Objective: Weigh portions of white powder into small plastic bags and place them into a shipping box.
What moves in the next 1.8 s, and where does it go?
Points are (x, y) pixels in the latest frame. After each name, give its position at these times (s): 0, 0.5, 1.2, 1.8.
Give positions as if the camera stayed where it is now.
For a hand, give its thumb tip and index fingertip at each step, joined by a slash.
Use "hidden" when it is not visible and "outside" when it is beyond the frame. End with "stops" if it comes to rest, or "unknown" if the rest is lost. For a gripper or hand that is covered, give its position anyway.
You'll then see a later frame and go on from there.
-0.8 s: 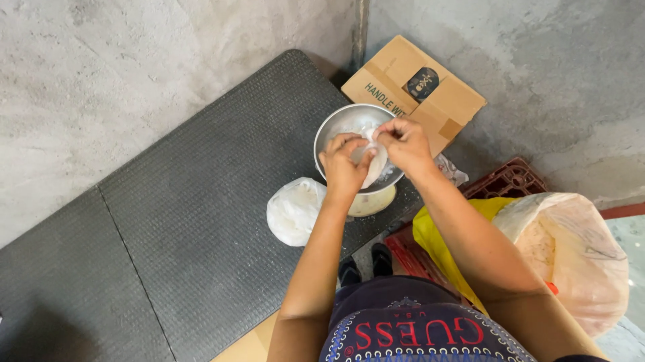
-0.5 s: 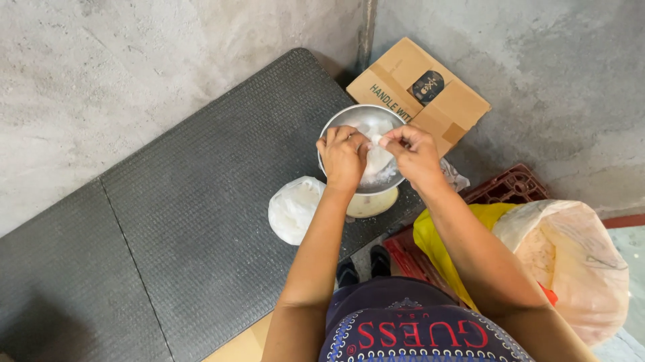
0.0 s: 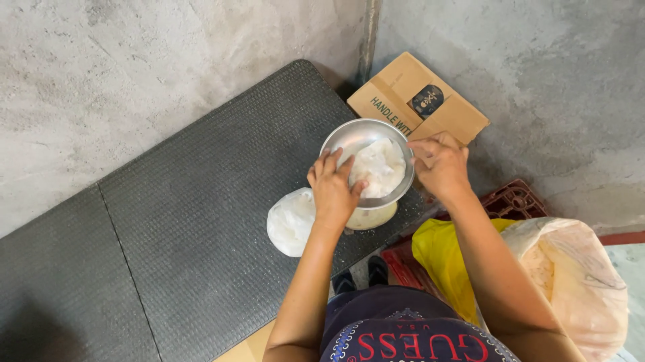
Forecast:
small plastic bag of white powder: (378, 169) (381, 171) (261, 251) outside
left hand: (363, 185)/(351, 159) (365, 176)/(365, 170) (242, 268)/(236, 272) outside
right hand: (413, 162)/(410, 147) (390, 159)/(385, 155) (271, 216)/(266, 212) outside

